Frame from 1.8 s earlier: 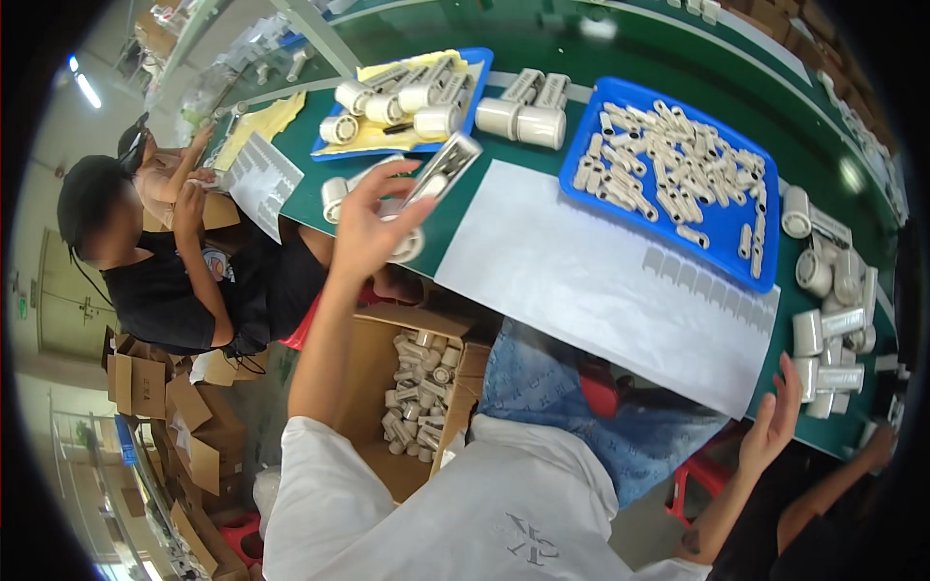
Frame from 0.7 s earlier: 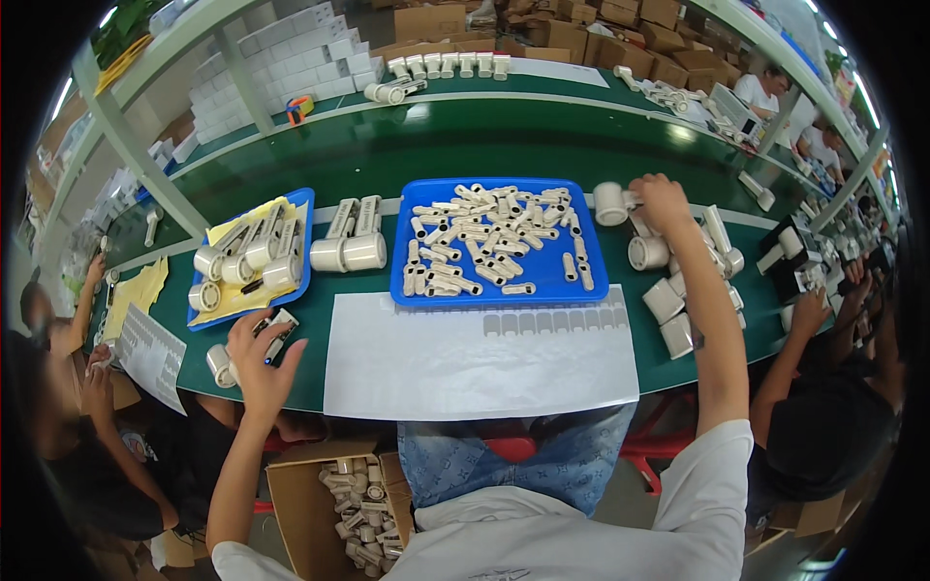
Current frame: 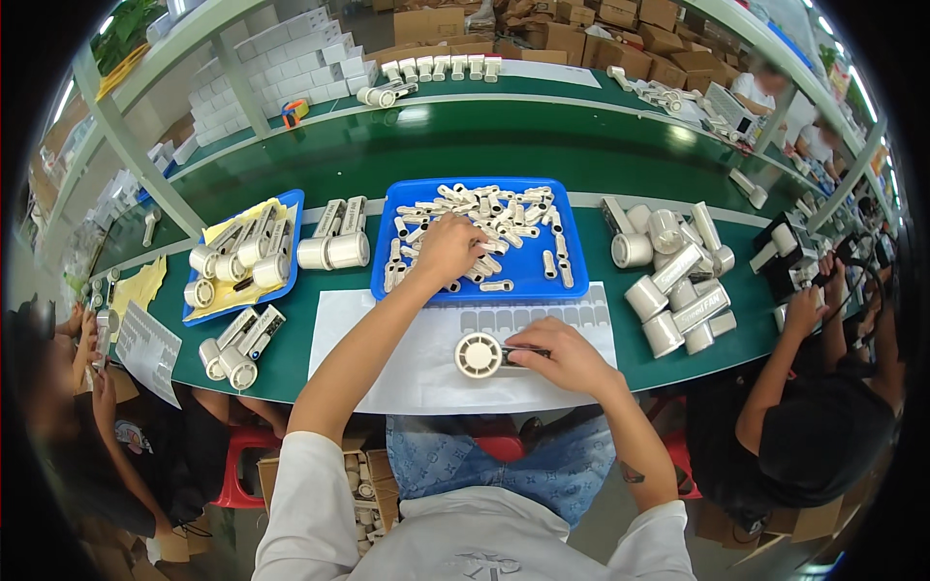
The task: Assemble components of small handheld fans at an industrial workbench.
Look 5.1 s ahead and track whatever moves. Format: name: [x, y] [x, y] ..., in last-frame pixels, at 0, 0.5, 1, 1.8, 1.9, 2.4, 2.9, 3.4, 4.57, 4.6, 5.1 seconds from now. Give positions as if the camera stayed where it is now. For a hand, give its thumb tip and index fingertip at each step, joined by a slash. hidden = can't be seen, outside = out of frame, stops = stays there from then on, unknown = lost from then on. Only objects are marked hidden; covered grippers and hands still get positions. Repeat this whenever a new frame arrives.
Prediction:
white handheld fan: [497, 354] [530, 346] [513, 355] [521, 346] [522, 347] [531, 368] [526, 368] [369, 318] [198, 347] stops
small white fan cover plate: hidden [555, 309] [597, 528] [537, 341] [535, 343] [530, 379] [524, 377] hidden hidden hidden hidden
left hand: [481, 252]/[481, 241] [539, 332]/[537, 311] [496, 375]/[505, 337] [520, 358]/[525, 331] [519, 360]/[525, 335] [515, 384]/[518, 364] [519, 381]/[514, 356] [380, 352]/[349, 306] [186, 336]/[172, 321] [191, 335]/[178, 318] [329, 401]/[325, 389]
right hand: [515, 358]/[511, 341] [553, 318]/[544, 292] [604, 531]/[563, 523] [542, 353]/[539, 335] [544, 351]/[541, 335] [536, 385]/[531, 337] [528, 386]/[525, 346] [616, 368]/[619, 324] [368, 553]/[371, 518] [372, 560]/[367, 519] [618, 225]/[613, 192]

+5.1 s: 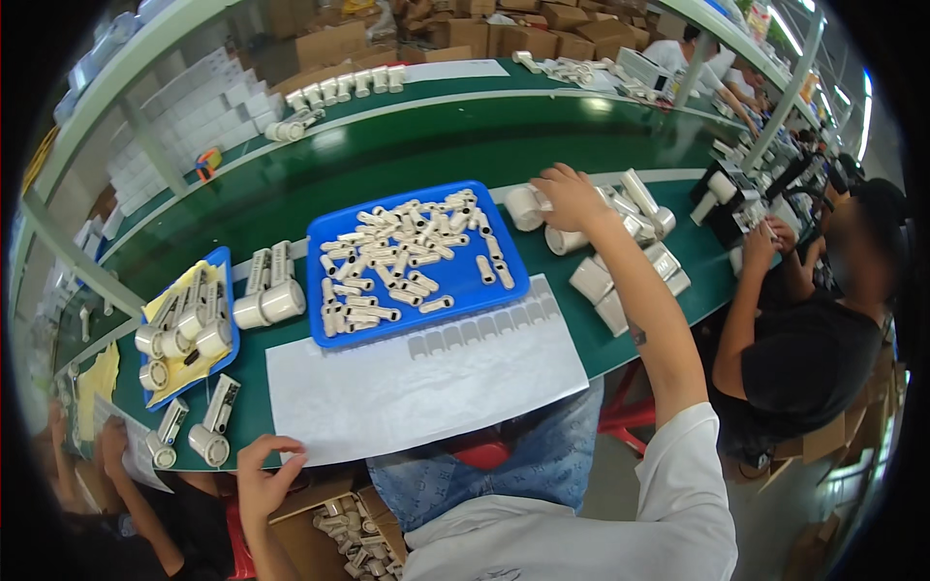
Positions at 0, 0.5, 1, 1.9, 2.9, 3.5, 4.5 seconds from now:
white handheld fan: [541, 205] [503, 178] [442, 379] [452, 359] [460, 358] [453, 357] [466, 385]
small white fan cover plate: hidden hidden hidden [422, 226] [480, 347] [469, 350] [474, 396]
left hand: [303, 458]/[295, 447] [380, 387]/[375, 354] [831, 117]/[815, 57] [427, 224]/[427, 219] [460, 377]/[460, 333] [455, 371]/[452, 346] [470, 401]/[464, 368]
right hand: [547, 211]/[534, 180] [515, 200]/[512, 164] [462, 392]/[449, 358] [486, 363]/[476, 332] [496, 351]/[479, 334] [482, 356]/[469, 341] [484, 401]/[469, 362]

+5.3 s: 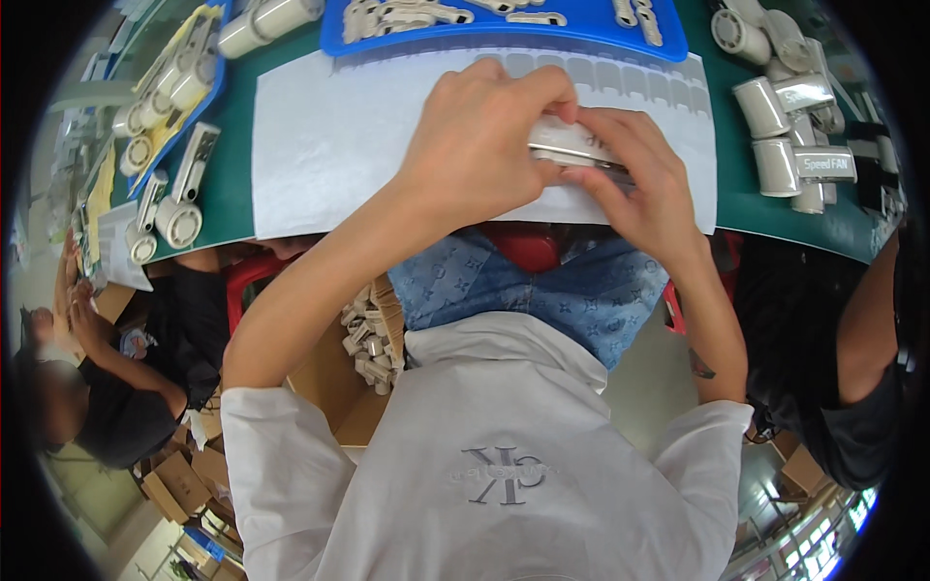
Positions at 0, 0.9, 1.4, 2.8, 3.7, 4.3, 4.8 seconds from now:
white handheld fan: [564, 142] [147, 233] [146, 222] [135, 230] stops
white handheld fan: hidden outside outside [541, 94] [573, 123] [574, 116] [578, 111]
small white fan cover plate: hidden hidden hidden outside outside [600, 111] [600, 110]
left hand: [555, 169]/[550, 118] [156, 229]/[142, 213] [159, 221]/[146, 206] outside [544, 149]/[579, 99] [562, 138]/[583, 92] [571, 137]/[595, 80]
right hand: [571, 178]/[573, 120] [704, 159]/[705, 111] [724, 63]/[721, 15] [563, 121]/[549, 91] [674, 527]/[628, 521] [616, 135]/[607, 100] [626, 129]/[608, 98]

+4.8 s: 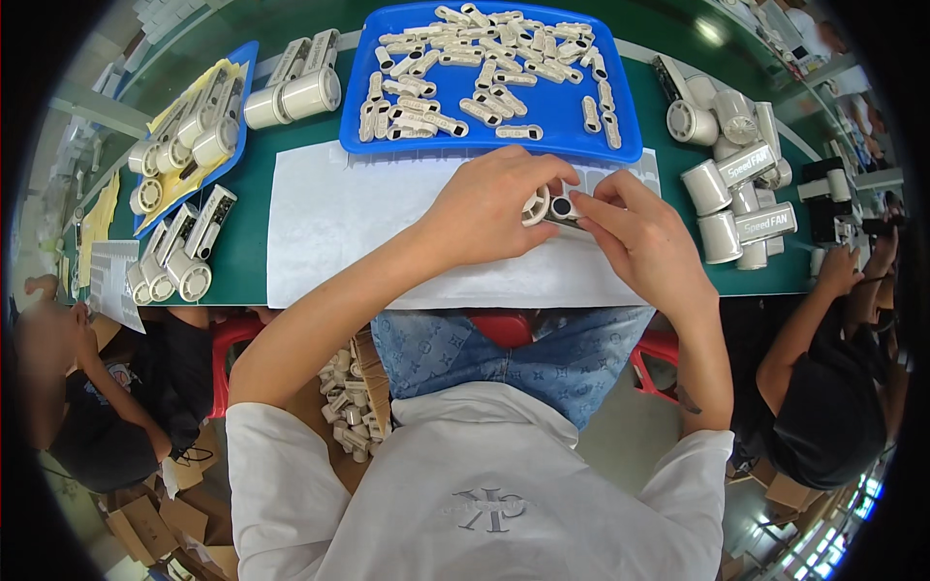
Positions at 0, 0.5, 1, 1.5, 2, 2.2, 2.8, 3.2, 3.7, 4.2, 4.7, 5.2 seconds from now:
white handheld fan: [554, 209] [552, 209] [552, 209] [553, 207] [554, 207] [552, 206] [562, 219] [566, 212] [554, 212] [553, 217] [563, 255] [556, 243]
small white fan cover plate: [571, 209] [571, 207] [571, 207] [569, 208] [583, 199] [567, 210] [549, 193] [589, 178] [577, 211] [572, 216] [557, 271] [553, 259]
left hand: [547, 231]/[568, 183] [546, 228]/[568, 182] [547, 229]/[571, 182] [546, 229]/[568, 182] [547, 226]/[569, 178] [542, 230]/[575, 168] [547, 229]/[591, 158] [549, 237]/[576, 176] [548, 231]/[561, 195] [549, 233]/[562, 199] [534, 273]/[546, 249] [545, 264]/[550, 222]
right hand: [592, 225]/[578, 199] [588, 222]/[580, 203] [588, 222]/[578, 200] [589, 222]/[579, 203] [596, 211]/[586, 190] [577, 223]/[567, 199] [557, 208]/[549, 185] [589, 197]/[597, 169] [585, 228]/[587, 204] [584, 232]/[586, 214] [566, 279]/[563, 221] [558, 272]/[558, 217]

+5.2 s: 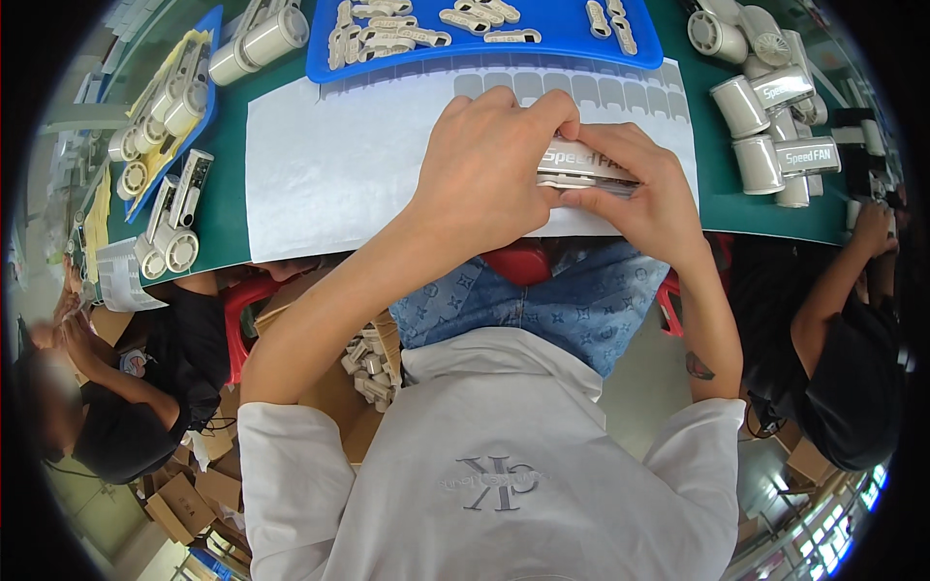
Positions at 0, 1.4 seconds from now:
white handheld fan: [570, 163] [554, 190]
small white fan cover plate: [567, 182] [550, 194]
left hand: [558, 188]/[559, 137] [546, 222]/[533, 111]
right hand: [573, 197]/[570, 132] [575, 189]/[582, 46]

